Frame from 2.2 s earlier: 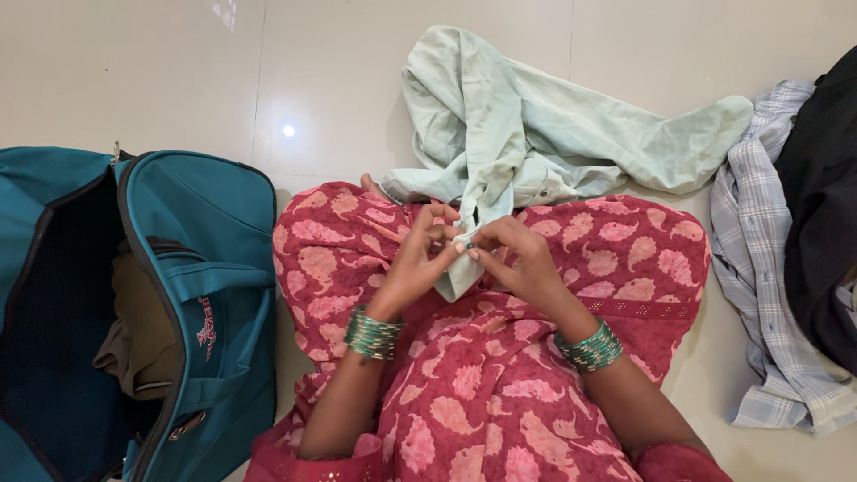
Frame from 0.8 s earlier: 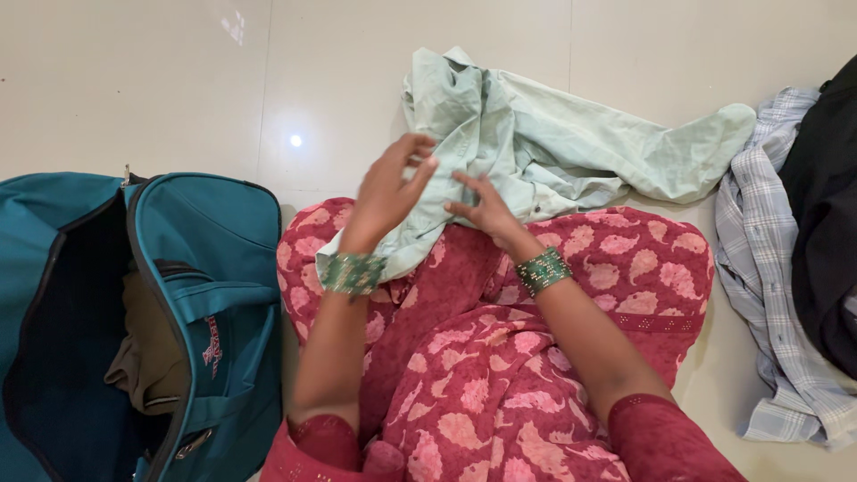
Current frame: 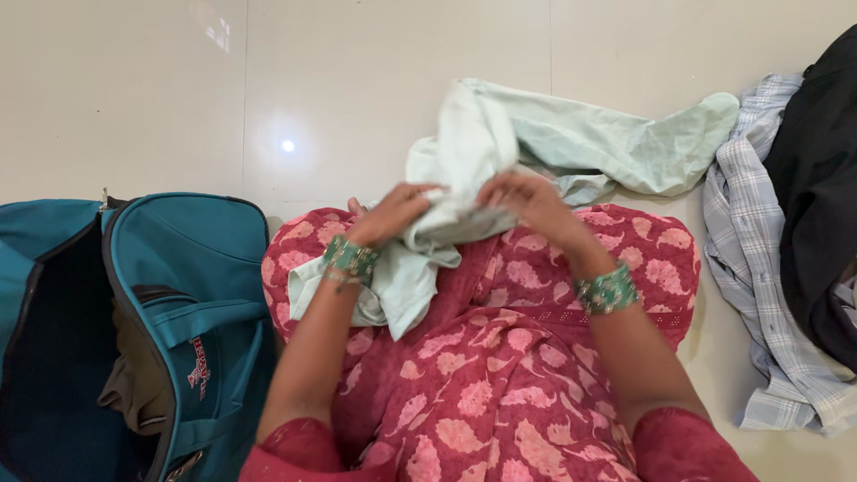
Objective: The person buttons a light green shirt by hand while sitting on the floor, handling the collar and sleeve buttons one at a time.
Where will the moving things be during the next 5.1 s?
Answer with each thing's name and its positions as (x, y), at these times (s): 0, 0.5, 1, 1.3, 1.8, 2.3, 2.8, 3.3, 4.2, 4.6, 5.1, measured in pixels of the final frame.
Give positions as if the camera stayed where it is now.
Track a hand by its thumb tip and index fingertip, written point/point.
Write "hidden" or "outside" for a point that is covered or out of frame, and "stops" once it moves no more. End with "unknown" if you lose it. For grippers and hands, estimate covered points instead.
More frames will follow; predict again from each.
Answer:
light green shirt: (482, 167) (468, 192) (478, 170) (465, 191) (399, 159) (424, 113) (409, 152) (397, 154) stops
left hand: (426, 204)/(444, 193) (355, 226)/(386, 218) (433, 219)/(434, 157) (393, 199)/(413, 161) (152, 83)/(165, 50) outside (514, 202)/(517, 178) (469, 204)/(462, 182) (474, 221)/(463, 201) (479, 223)/(471, 206) (486, 229)/(483, 217)
right hand: (488, 204)/(480, 199) (502, 187)/(522, 154) (452, 213)/(447, 165) (515, 188)/(510, 165) (631, 172)/(641, 155) (725, 111)/(693, 108) (575, 166)/(554, 151) (532, 207)/(569, 159) (540, 211)/(544, 188) (512, 235)/(516, 204) (501, 239)/(500, 212)

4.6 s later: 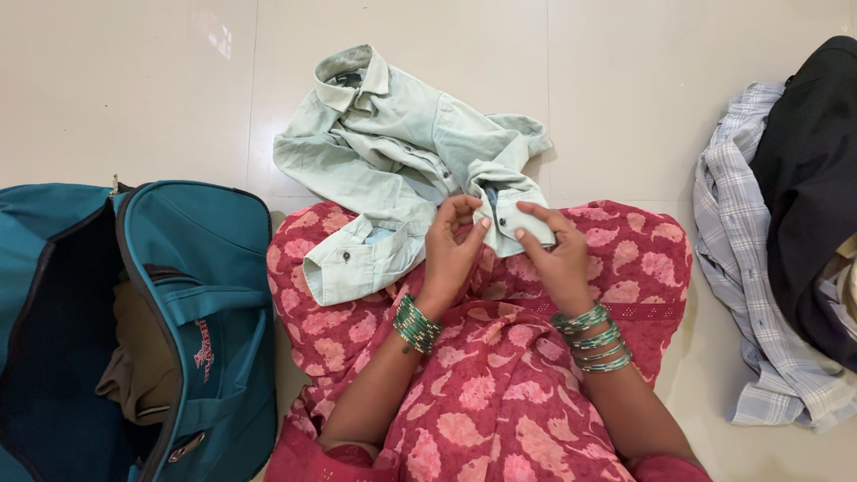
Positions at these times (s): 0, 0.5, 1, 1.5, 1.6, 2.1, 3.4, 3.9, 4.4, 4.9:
left hand: (485, 220)/(478, 204) (492, 227)/(489, 216) (496, 235)/(484, 212) (498, 233)/(485, 209) (498, 236)/(487, 211) (491, 232)/(483, 208) (495, 249)/(482, 229) (495, 251)/(486, 231) (480, 248)/(483, 232) (486, 273)/(489, 242)
right hand: (518, 233)/(523, 203) (508, 236)/(508, 210) (509, 236)/(510, 224) (511, 237)/(512, 225) (515, 240)/(514, 227) (523, 239)/(518, 234) (503, 253)/(505, 248) (504, 259)/(512, 254) (502, 260)/(509, 258) (500, 280)/(499, 274)

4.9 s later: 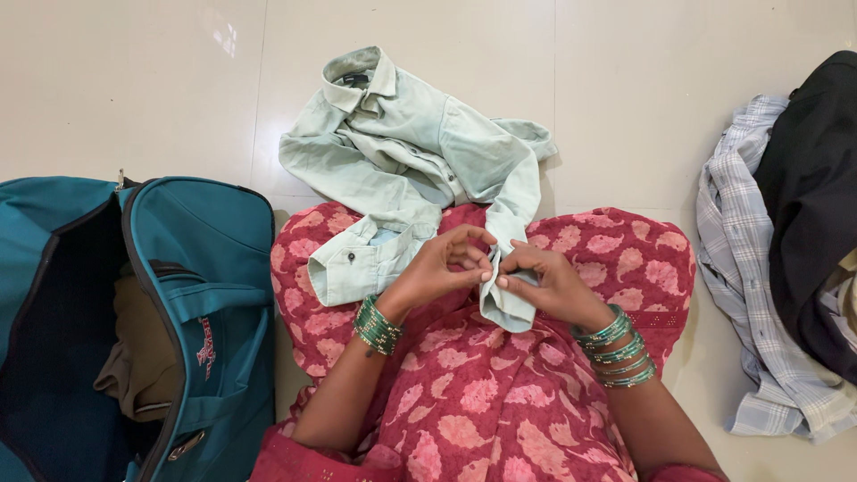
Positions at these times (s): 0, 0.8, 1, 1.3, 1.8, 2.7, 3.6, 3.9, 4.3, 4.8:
left hand: (488, 275)/(491, 245) (473, 297)/(487, 271) (466, 305)/(481, 274) (465, 306)/(475, 278) (473, 281)/(484, 272) (483, 255)/(483, 243) (492, 248)/(484, 237) (491, 238)/(490, 232) (437, 211)/(425, 180) (339, 132)/(317, 114)
right hand: (502, 283)/(501, 277) (483, 312)/(490, 301) (478, 317)/(479, 289) (473, 320)/(478, 302) (484, 292)/(485, 284) (499, 259)/(503, 254) (505, 242)/(512, 250) (512, 237)/(518, 240) (637, 249)/(646, 253) (682, 195)/(681, 191)

